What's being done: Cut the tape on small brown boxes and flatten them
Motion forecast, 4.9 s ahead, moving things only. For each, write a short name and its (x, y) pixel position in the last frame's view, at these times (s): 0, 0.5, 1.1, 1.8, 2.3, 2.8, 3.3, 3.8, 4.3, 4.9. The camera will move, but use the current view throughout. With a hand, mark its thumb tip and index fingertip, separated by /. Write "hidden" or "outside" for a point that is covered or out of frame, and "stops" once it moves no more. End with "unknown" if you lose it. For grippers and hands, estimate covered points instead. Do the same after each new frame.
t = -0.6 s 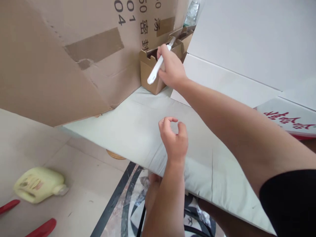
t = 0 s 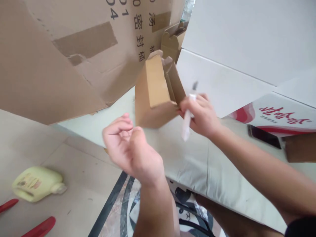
white utility knife: (189, 115) outside outside outside outside outside (291, 182) (298, 188) stops
small brown box with torn flap: (157, 92) (299, 172) outside outside outside (306, 170) (283, 160) (286, 163) (289, 164) (291, 165)
left hand: (137, 128)/(134, 132) (223, 124)/(224, 116) (262, 140)/(257, 143) (269, 142)/(244, 131) (238, 136)/(240, 133) (228, 129)/(229, 125) (220, 124)/(222, 121) (213, 124)/(217, 120) (215, 124)/(218, 121) (219, 126)/(220, 122)
right hand: (180, 110)/(180, 113) outside outside outside (290, 181)/(303, 181) (302, 176)/(294, 168) (274, 166)/(273, 162) (279, 168)/(278, 165) (280, 169)/(278, 165) (282, 170)/(276, 166)

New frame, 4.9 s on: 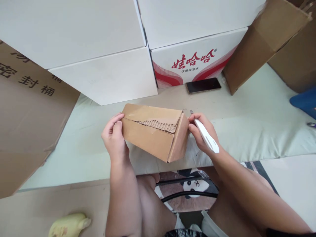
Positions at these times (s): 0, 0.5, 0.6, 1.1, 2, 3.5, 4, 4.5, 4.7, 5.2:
white utility knife: (205, 134) (205, 134) (205, 134) (205, 134) (205, 133) (209, 145) (208, 136) (212, 138) (203, 139) (242, 138)
small brown box with torn flap: (156, 132) (155, 131) (155, 132) (156, 131) (156, 131) (151, 127) (170, 126) (181, 147) stops
right hand: (188, 126)/(189, 122) (188, 126)/(189, 122) (188, 126)/(189, 122) (188, 127)/(189, 123) (188, 126)/(189, 123) (185, 142)/(191, 129) (189, 126)/(197, 121) (189, 129)/(197, 122) (183, 133)/(189, 124) (223, 125)/(207, 113)

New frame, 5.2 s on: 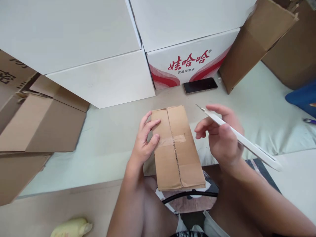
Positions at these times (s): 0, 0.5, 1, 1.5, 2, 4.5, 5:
white utility knife: (237, 136) (235, 154) (218, 167) (241, 165) (198, 126) (188, 120) (188, 120)
small brown box with torn flap: (178, 147) (178, 147) (178, 149) (180, 147) (178, 148) (166, 145) (163, 143)
right hand: (218, 124)/(203, 112) (184, 142)/(180, 140) (185, 143)/(178, 144) (194, 146)/(191, 152) (195, 120)/(187, 113) (173, 195)/(180, 199) (172, 173)/(173, 174)

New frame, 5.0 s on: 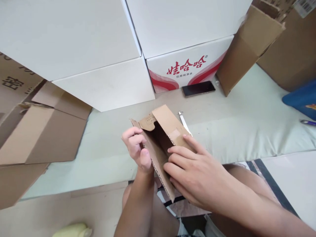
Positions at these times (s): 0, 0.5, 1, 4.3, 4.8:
small brown box with torn flap: (162, 145) (160, 149) (167, 146) (153, 124) (160, 127)
right hand: (170, 174)/(172, 175) (170, 167)/(178, 176) (182, 163)/(186, 172) (185, 131)/(188, 109) (183, 133)/(188, 112)

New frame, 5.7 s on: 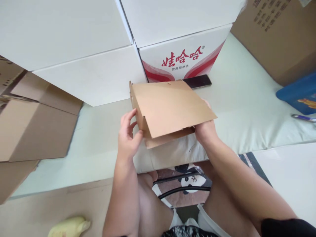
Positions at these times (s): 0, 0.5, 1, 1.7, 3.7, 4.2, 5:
small brown box with torn flap: (170, 112) (165, 111) (175, 104) (187, 56) hidden (229, 58) (229, 58)
small brown cardboard box: (37, 130) (37, 130) (37, 130) (37, 130) (37, 130) (37, 130) outside
left hand: (144, 129)/(136, 112) (145, 127)/(130, 107) (150, 144)/(156, 122) (145, 119)/(128, 106) (174, 126)/(174, 120) (170, 135)/(170, 128) (116, 137)/(123, 120)
right hand: (194, 107)/(196, 100) (190, 108)/(190, 100) (213, 101)/(200, 103) (207, 110)/(196, 96) unknown

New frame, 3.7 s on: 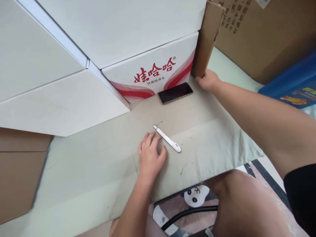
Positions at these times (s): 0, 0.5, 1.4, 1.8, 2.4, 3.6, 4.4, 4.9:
small brown cardboard box: (20, 181) (20, 181) (31, 166) (82, 145) (167, 133) (154, 154) (154, 166) (161, 155)
left hand: (161, 147)/(161, 138) (156, 163)/(157, 150) (84, 186)/(93, 159) (120, 189)/(126, 168) (130, 166)/(133, 150) unknown

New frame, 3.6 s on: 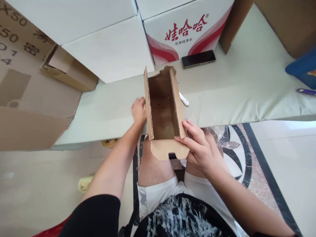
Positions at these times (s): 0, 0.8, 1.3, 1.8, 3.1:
small brown cardboard box: (164, 111) (162, 120) (169, 113) (156, 115) (170, 118)
right hand: (183, 141)/(174, 139) (174, 147)/(173, 128) (176, 140)/(175, 125) (165, 141)/(168, 124) (180, 140)/(185, 119)

